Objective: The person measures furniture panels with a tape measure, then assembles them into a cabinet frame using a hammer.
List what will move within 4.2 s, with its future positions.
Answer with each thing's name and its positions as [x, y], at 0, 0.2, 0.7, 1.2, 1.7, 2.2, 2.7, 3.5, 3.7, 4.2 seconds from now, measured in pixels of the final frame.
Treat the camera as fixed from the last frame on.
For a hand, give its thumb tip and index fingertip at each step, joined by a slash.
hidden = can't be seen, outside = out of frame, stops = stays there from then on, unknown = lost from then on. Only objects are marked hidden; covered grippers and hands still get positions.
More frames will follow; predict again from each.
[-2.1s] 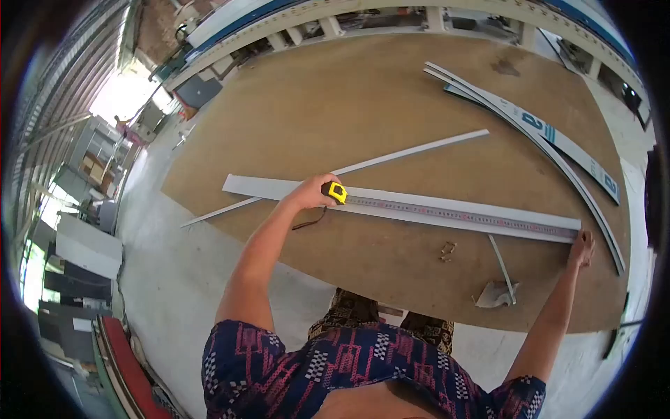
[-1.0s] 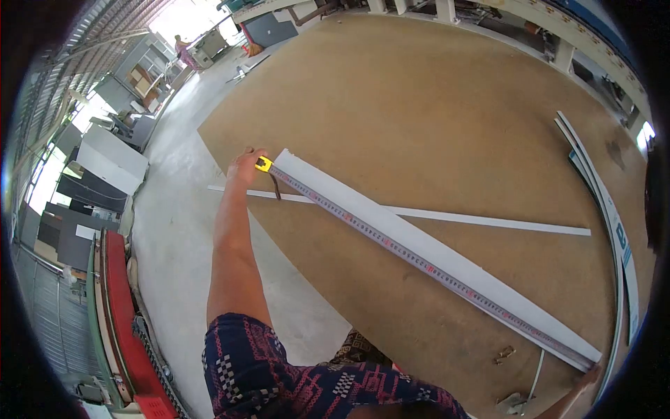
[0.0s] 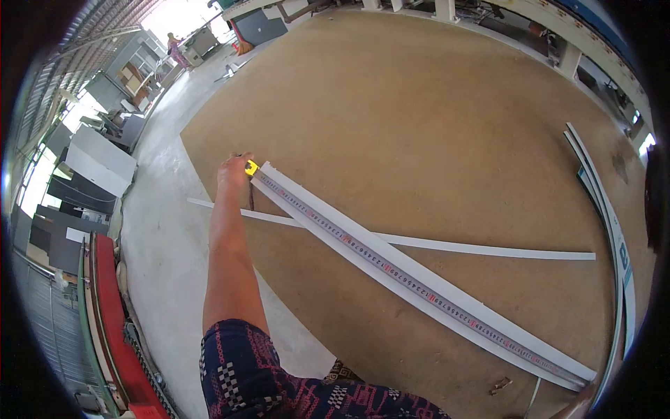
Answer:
yellow and black tape measure: [251, 168] [252, 169] [231, 158] [379, 279] [520, 393] [558, 399] hidden hidden [556, 412] [402, 341]
long wide white panel: [403, 272] [403, 272] [403, 272] [403, 272] [403, 272] [403, 272] [403, 272] [403, 272] [403, 272] [480, 300]
left hand: [244, 164]/[250, 158] [247, 164]/[251, 158] [221, 162]/[231, 143] [353, 290]/[388, 267] [503, 401]/[532, 386] [547, 408]/[566, 392] unknown
right hand: [596, 350]/[594, 351] [594, 357]/[592, 358] [593, 376]/[591, 378] [593, 378]/[592, 380] unknown

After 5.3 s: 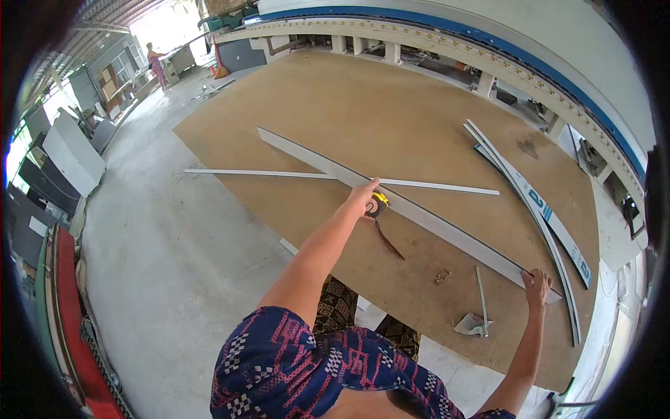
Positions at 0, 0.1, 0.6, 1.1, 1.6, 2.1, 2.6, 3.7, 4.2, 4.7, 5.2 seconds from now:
yellow and black tape measure: [376, 203] [375, 203] [376, 204] [355, 224] [366, 250] [374, 206] [360, 201] [356, 205] [357, 208] stops
long wide white panel: [408, 211] [407, 209] [403, 211] [389, 221] [384, 239] [405, 213] [422, 220] [417, 226] [408, 221] [397, 215] [395, 217]
left hand: [377, 177]/[374, 188] [378, 178]/[374, 190] [376, 177]/[374, 193] [355, 196]/[357, 213] [363, 221]/[366, 235] [374, 180]/[374, 196] [366, 179]/[367, 192] [363, 185]/[358, 193] [363, 181]/[357, 197] [366, 181]/[361, 196] [362, 187]/[359, 200]
right hand: [523, 277]/[531, 274] [521, 279]/[531, 272] [521, 283]/[530, 282] [527, 290]/[537, 288] [541, 307]/[552, 302] [528, 292]/[538, 295] [517, 274]/[528, 277] [511, 281]/[520, 282] [507, 286]/[517, 279] stops

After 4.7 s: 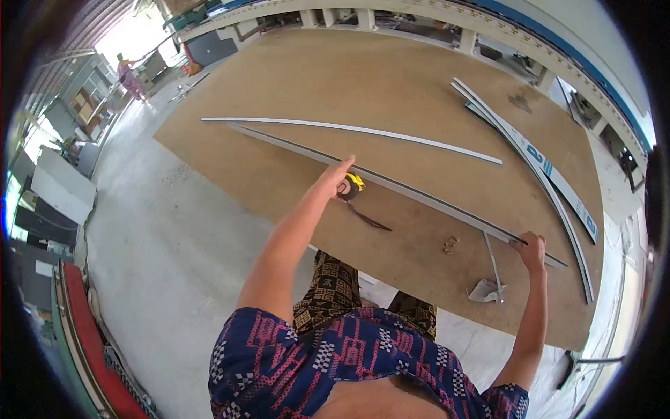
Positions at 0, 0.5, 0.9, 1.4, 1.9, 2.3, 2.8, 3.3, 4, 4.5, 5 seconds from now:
yellow and black tape measure: [351, 186] [349, 187] [348, 199] [350, 196] [354, 188] [363, 185] [375, 160] [363, 160] [324, 170] [332, 159] [337, 146]
long wide white panel: [393, 185] [390, 188] [386, 192] [389, 194] [408, 181] [410, 179] [414, 149] [438, 132] [410, 143] [363, 138] [374, 113]
left hand: [354, 155]/[351, 171] [351, 161]/[350, 175] [346, 178]/[351, 189] [346, 177]/[352, 186] [349, 165]/[356, 173] [360, 161]/[366, 169] [367, 135]/[375, 145] [354, 129]/[365, 136] [303, 138]/[330, 149] [285, 138]/[333, 129] [305, 107]/[344, 119]
right hand: [513, 245]/[522, 243] [512, 247]/[521, 243] [507, 262]/[515, 241] [507, 259]/[514, 240] [528, 228]/[538, 237] [519, 236]/[528, 223] [534, 224]/[552, 200] [558, 194]/[542, 178] [558, 175]/[553, 166] [565, 196]/[545, 167] [563, 176]/[552, 162]

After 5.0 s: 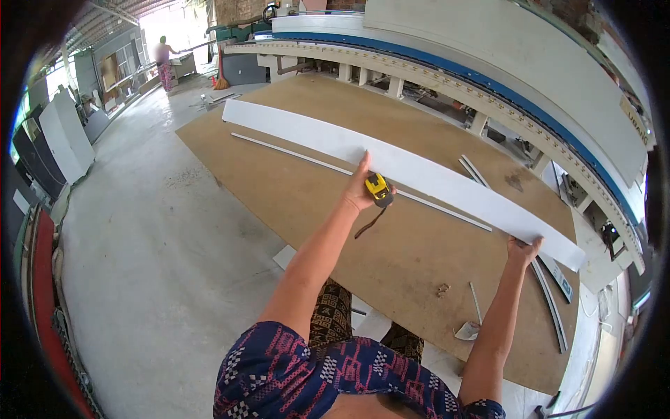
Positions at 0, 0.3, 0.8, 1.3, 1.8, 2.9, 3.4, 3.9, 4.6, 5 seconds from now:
yellow and black tape measure: [378, 189] [378, 184] [369, 193] [369, 200] [371, 192] [361, 227] [362, 233] [371, 225] [394, 227] [404, 228]
long wide white panel: [408, 170] [417, 176] [413, 186] [431, 198] [421, 194] [392, 227] [387, 233] [385, 233] [400, 245] [400, 245]
left hand: [363, 151]/[388, 169] [374, 156]/[381, 169] [370, 165]/[376, 182] [371, 174]/[376, 185] [364, 168]/[370, 176] [359, 210]/[361, 216] [363, 211]/[362, 220] [369, 212]/[372, 215] [397, 239]/[397, 220] [408, 239]/[409, 222]
right hand: [544, 236]/[535, 226] [527, 223]/[524, 224] [522, 231]/[518, 228] [545, 222]/[538, 214] [527, 252]/[524, 237] [508, 269]/[505, 269] [497, 275]/[494, 274] [491, 279]/[487, 280] [411, 229]/[407, 233] [419, 229]/[418, 232]

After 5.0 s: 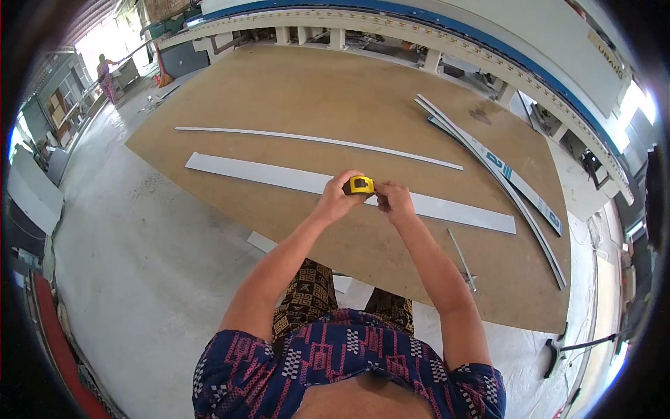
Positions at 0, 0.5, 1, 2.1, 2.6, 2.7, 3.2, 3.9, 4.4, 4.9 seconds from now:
yellow and black tape measure: [359, 185] [354, 181] [352, 187] [353, 189] [351, 191] [349, 191] [298, 175] [193, 155] [181, 149] [189, 148]
left hand: [364, 198]/[363, 179] [353, 192]/[355, 172] [348, 199]/[354, 181] [356, 197]/[361, 181] [355, 197]/[361, 180] [352, 195]/[358, 178] [296, 182]/[302, 167] [188, 165]/[192, 153] [170, 162]/[176, 152] [177, 158]/[184, 149]
right hand: [376, 184]/[376, 187] [437, 168]/[438, 173] [512, 212]/[514, 217] [512, 226]/[514, 228] [516, 225]/[517, 227] [515, 226]/[516, 228] [510, 224]/[515, 227] [513, 232]/[519, 230] [517, 235]/[521, 229] [519, 240]/[523, 232]

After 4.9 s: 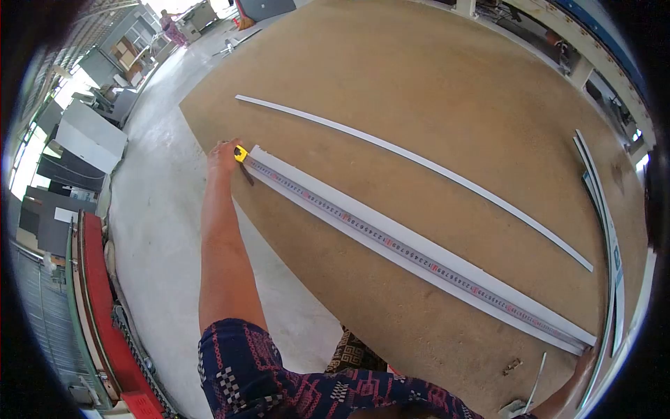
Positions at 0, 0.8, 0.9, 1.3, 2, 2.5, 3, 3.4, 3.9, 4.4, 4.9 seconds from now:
yellow and black tape measure: [240, 154] [294, 172] [300, 173] [329, 190] [508, 311] [559, 340] [577, 359] [562, 368] [372, 303] [369, 294] [374, 293]
left hand: [228, 154]/[239, 140] [230, 144]/[233, 134] [229, 148]/[234, 135] [270, 172]/[284, 149] [512, 338]/[533, 318] [558, 363]/[572, 345] [569, 374]/[585, 355] [555, 379]/[569, 356] [353, 291]/[391, 300] [354, 275]/[388, 293] [358, 273]/[392, 291]
right hand: [586, 352]/[593, 344] [588, 345]/[593, 346] [587, 346]/[593, 345] [587, 344]/[593, 344] [588, 347]/[593, 350] [590, 348]/[592, 349] [586, 358]/[587, 354] [580, 358]/[576, 354] [527, 318]/[537, 302] [530, 247]/[539, 224] [530, 243]/[534, 234]

